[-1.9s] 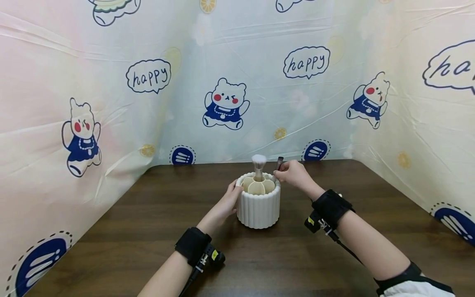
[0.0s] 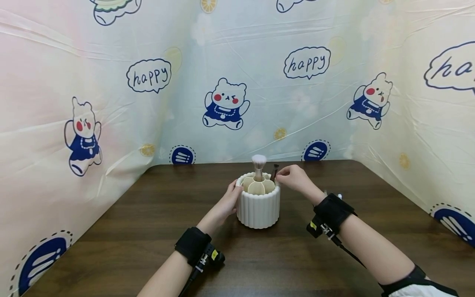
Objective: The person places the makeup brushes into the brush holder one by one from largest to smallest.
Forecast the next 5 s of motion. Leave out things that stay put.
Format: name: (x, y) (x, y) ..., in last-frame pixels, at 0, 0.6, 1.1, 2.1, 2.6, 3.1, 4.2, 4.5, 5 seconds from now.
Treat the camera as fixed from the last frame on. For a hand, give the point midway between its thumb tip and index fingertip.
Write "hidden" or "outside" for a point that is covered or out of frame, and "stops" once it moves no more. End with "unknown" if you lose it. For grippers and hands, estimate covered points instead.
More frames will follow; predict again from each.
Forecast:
right hand: (271, 178) (274, 188) (269, 199) stops

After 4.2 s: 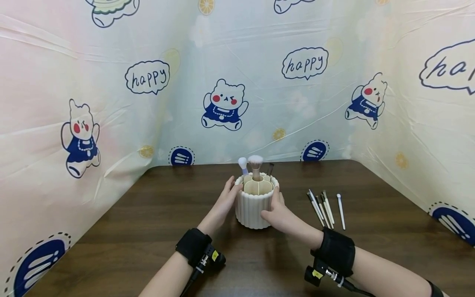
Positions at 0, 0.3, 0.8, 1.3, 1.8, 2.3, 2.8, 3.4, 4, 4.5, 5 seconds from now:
slim lavender makeup brush: (341, 210) (341, 210) (341, 210) (341, 210) (341, 210) (341, 210) (341, 210) (341, 211) (343, 211) (342, 208) (324, 187)
right hand: (265, 199) (265, 199) (267, 197) (268, 195) (287, 179) (314, 186) unknown

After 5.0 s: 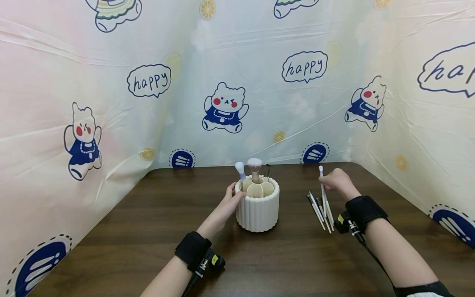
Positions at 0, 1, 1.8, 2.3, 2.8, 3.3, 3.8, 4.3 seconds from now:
slim lavender makeup brush: (323, 188) (297, 160) (284, 164) (279, 173) (277, 176) stops
right hand: (316, 185) (294, 153) (280, 164) (273, 177) (272, 183) (270, 186) (269, 186) (273, 190)

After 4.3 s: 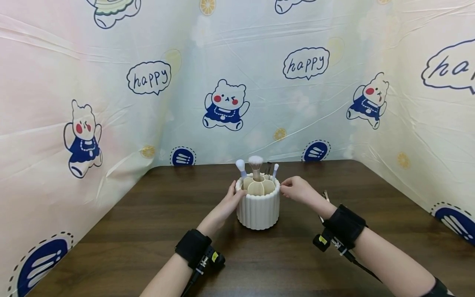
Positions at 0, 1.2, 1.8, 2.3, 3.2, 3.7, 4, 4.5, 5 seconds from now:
slim lavender makeup brush: (275, 173) (271, 171) (269, 169) stops
right hand: (274, 188) (272, 197) (271, 193) (270, 191) (272, 191) (289, 183) (300, 183) (321, 188) (331, 197)

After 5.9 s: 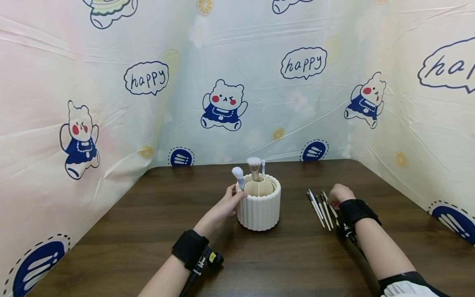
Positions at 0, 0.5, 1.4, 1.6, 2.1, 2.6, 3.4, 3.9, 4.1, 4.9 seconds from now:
cream makeup brush with brown bristles: (331, 207) (333, 207) (309, 169) (302, 163) (292, 154) (278, 162) (268, 172) stops
right hand: (325, 206) (324, 204) (304, 171) (298, 165) (285, 155) (272, 168) (264, 181) stops

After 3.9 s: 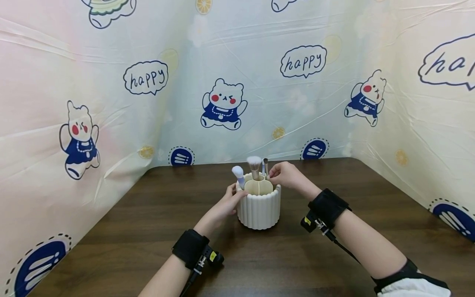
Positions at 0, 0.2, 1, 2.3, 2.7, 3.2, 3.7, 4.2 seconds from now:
right hand: (263, 181) (263, 181) (263, 181) (280, 174) (301, 177) (307, 185) (309, 195) (308, 202)

